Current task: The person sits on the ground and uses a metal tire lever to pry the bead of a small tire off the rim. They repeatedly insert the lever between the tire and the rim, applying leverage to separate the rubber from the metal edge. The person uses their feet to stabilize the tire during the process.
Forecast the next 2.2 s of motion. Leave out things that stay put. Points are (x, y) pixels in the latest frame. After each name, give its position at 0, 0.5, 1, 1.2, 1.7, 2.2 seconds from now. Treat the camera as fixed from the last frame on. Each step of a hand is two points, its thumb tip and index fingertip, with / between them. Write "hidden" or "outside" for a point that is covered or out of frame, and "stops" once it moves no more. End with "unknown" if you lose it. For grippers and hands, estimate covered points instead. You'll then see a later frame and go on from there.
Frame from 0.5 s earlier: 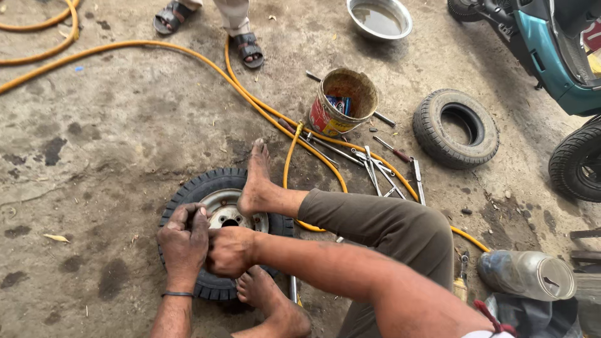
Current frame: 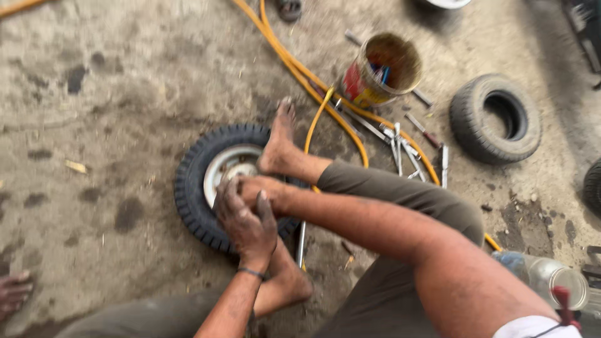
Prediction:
right hand: (243, 216)/(238, 209) (226, 226)/(226, 218) (230, 235)/(239, 209) (231, 233)/(249, 209) (234, 233)/(248, 210) (242, 234)/(252, 214)

